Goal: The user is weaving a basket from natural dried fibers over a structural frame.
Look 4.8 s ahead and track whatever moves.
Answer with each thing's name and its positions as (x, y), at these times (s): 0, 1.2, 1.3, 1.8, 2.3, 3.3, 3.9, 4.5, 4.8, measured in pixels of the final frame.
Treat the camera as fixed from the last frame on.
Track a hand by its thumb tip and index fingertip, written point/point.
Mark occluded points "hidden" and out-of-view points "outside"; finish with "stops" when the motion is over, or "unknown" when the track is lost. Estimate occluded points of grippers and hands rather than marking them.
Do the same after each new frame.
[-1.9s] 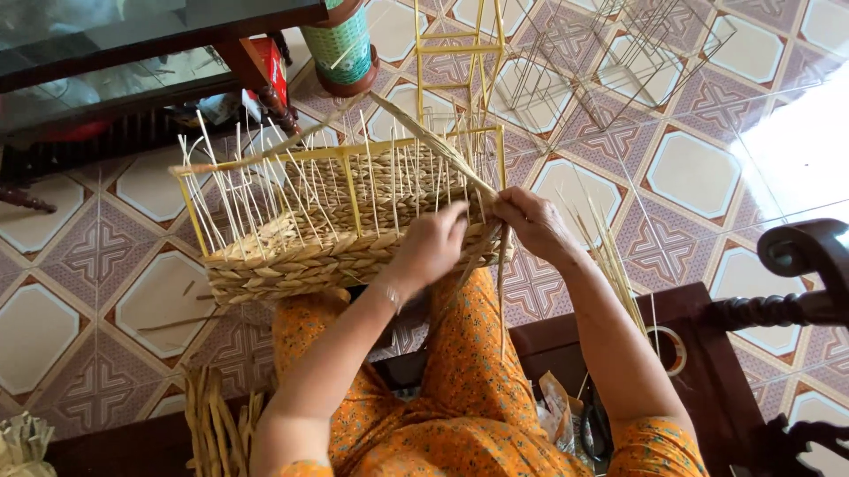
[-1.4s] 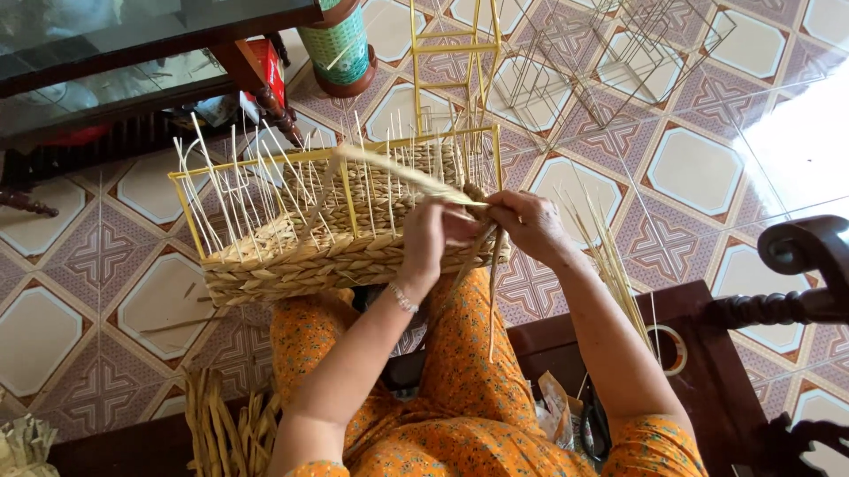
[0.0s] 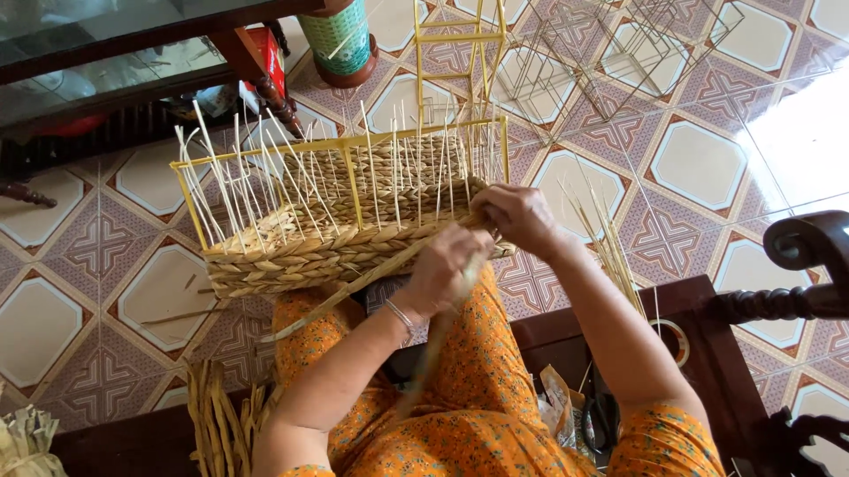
left hand: (491, 249)/(488, 247) (480, 201)/(471, 196) (464, 192)/(458, 200) (474, 248)/(476, 221) (441, 246)/(436, 246) (456, 230)/(455, 222) (447, 245)/(453, 257) (402, 232)/(399, 225) (447, 247)/(433, 236)
right hand: (479, 204)/(479, 205) (479, 219)/(481, 209) (482, 216)/(482, 205) (480, 214)/(482, 217) (479, 206)/(479, 205) (467, 214)/(466, 211) (462, 210)/(460, 205) (457, 202)/(463, 194) (453, 208)/(446, 203)

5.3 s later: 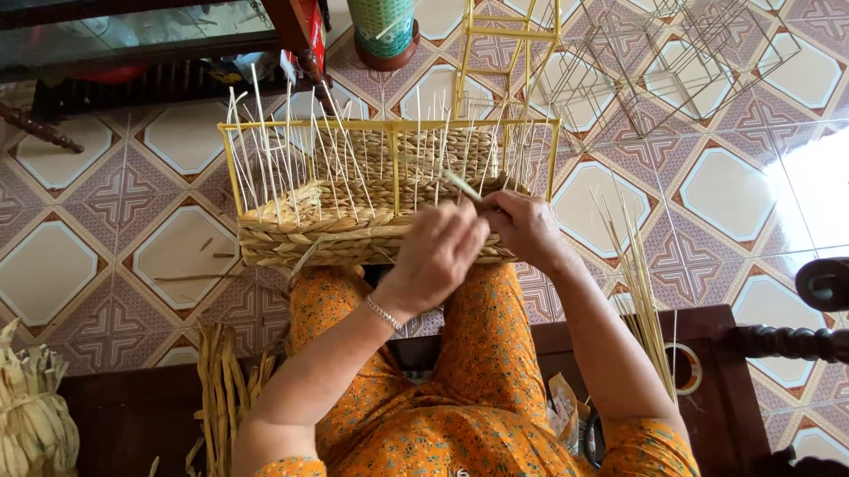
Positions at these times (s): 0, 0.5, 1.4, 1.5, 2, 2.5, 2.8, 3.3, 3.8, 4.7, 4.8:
woven basket on yellow frame: (391, 195) (391, 193) (401, 183) (398, 179) (413, 169) (410, 171) (407, 171) (410, 170) (406, 163) (399, 139) (402, 151)
loose bunch of dried fiber strips: (228, 401) (228, 401) (228, 401) (228, 401) (228, 401) (228, 401) (216, 460) (177, 473) (146, 469) (138, 413) (138, 413)
left hand: (488, 228)/(485, 220) (471, 196)/(471, 203) (420, 226)/(406, 229) (400, 230)/(386, 232) (177, 308)/(178, 306) (259, 318)/(221, 303) (279, 345)/(231, 328) (187, 399)/(173, 367) (217, 360)/(157, 345) (320, 214)/(317, 208) (318, 213)/(319, 214)
right hand: (483, 212)/(486, 208) (490, 212)/(489, 207) (485, 200)/(485, 198) (488, 200)/(487, 196) (526, 188)/(521, 185) (521, 186)/(523, 188) (520, 186)/(523, 188) (531, 188)/(528, 183) (529, 179)/(523, 176) (505, 170)/(510, 167) (506, 175)/(509, 170)

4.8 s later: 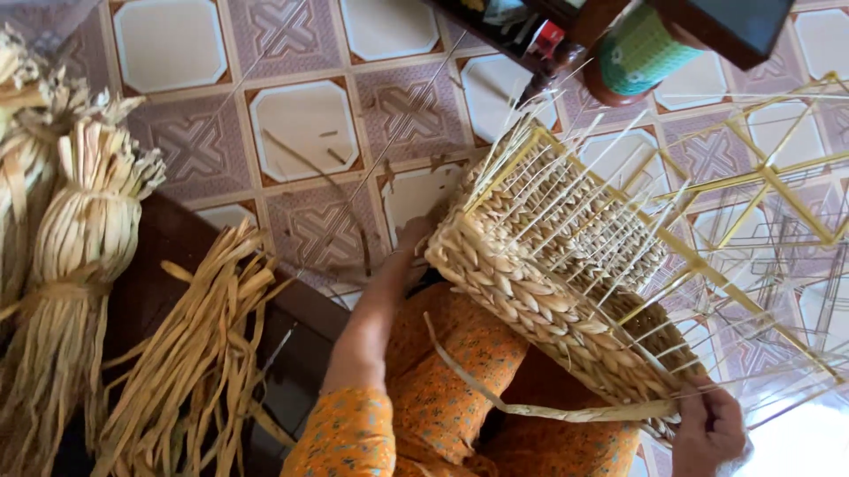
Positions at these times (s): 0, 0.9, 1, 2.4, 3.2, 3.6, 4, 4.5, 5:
woven basket on yellow frame: (590, 268) (624, 309) (623, 311) (648, 339) (628, 326) (636, 332) (624, 321) (628, 329) (634, 330)
single dried fiber strip: hidden outside outside (683, 427) (624, 374) (653, 330) (755, 269) hidden hidden
left hand: (436, 222)/(434, 221) outside outside (696, 411)/(692, 406) (600, 397)/(610, 389) (701, 403)/(716, 396) (678, 363)/(675, 364) (674, 404)/(688, 387) (581, 369)/(585, 361)
right hand: (691, 389)/(698, 386) (702, 403)/(709, 398) (703, 403)/(709, 398) (712, 438)/(722, 440) (691, 390)/(699, 381) (690, 408)/(691, 396) (698, 406)/(697, 395) (680, 398)/(677, 387) (691, 388)/(687, 386)

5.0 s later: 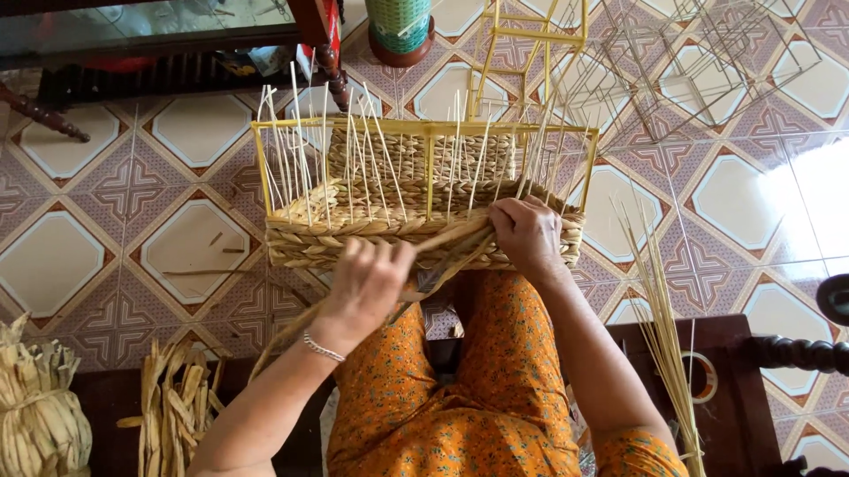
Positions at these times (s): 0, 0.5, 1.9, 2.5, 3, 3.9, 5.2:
left hand: (402, 253)/(400, 246) (430, 248)/(435, 241) (436, 216)/(450, 209) (408, 222)/(408, 214) (414, 260)/(405, 231) (438, 228)/(442, 223) (410, 208)/(407, 199)
right hand: (493, 208)/(494, 208) (482, 217)/(476, 208) (474, 216)/(476, 212) (469, 216)/(473, 211) (470, 202)/(479, 175) (465, 216)/(469, 209) (453, 218)/(454, 216)

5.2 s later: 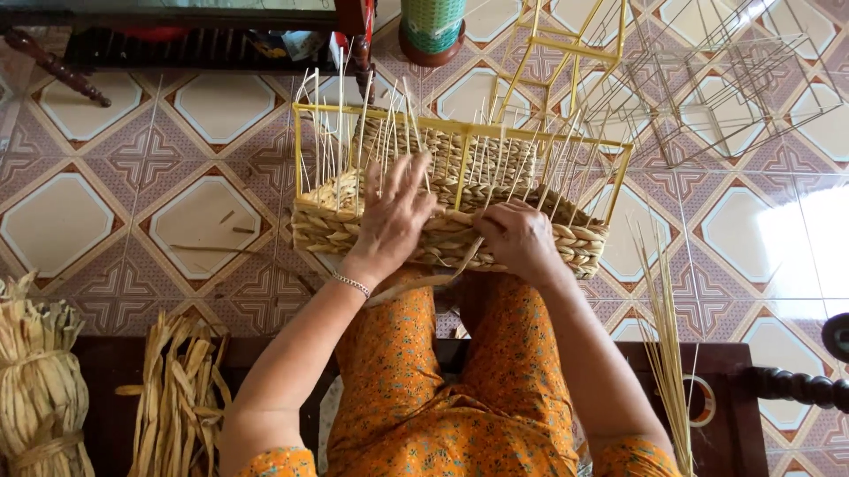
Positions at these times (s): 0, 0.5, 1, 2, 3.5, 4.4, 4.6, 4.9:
left hand: (435, 207)/(434, 197) (445, 267)/(431, 229) (419, 237)/(416, 228) (462, 200)/(466, 198) (422, 194)/(428, 195) (389, 204)/(406, 207) (353, 208)/(364, 214) (311, 199)/(304, 195)
right hand: (476, 220)/(477, 218) (479, 200)/(496, 180) (473, 229)/(467, 204) (481, 198)/(485, 185) (460, 201)/(469, 199) (456, 200)/(470, 191) (458, 200)/(476, 184) (548, 199)/(557, 193)

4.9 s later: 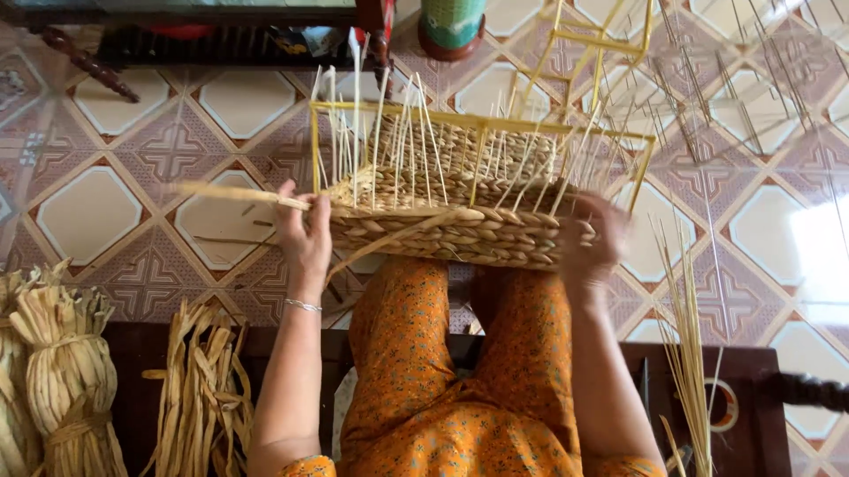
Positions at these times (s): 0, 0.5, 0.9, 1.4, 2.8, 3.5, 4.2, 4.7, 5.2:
woven basket on yellow frame: (471, 189) (495, 193) (508, 195) (529, 192) (526, 196) (527, 198) (526, 198) (533, 199) (535, 198)
left hand: (325, 197)/(319, 193) (338, 217)/(355, 219) (357, 220)/(358, 233) (420, 244)/(419, 243) (450, 223)/(454, 222) (476, 211)/(485, 201) (483, 191)/(480, 186) (465, 228)/(478, 215) (448, 220)/(457, 207)
right hand: (563, 204)/(573, 198) (638, 235)/(651, 216) (647, 236)/(671, 225) (532, 225)/(526, 202) (508, 206)/(514, 210) (500, 222)/(496, 213) (504, 213)/(508, 209) (503, 208)/(500, 204) (502, 211)/(508, 211)

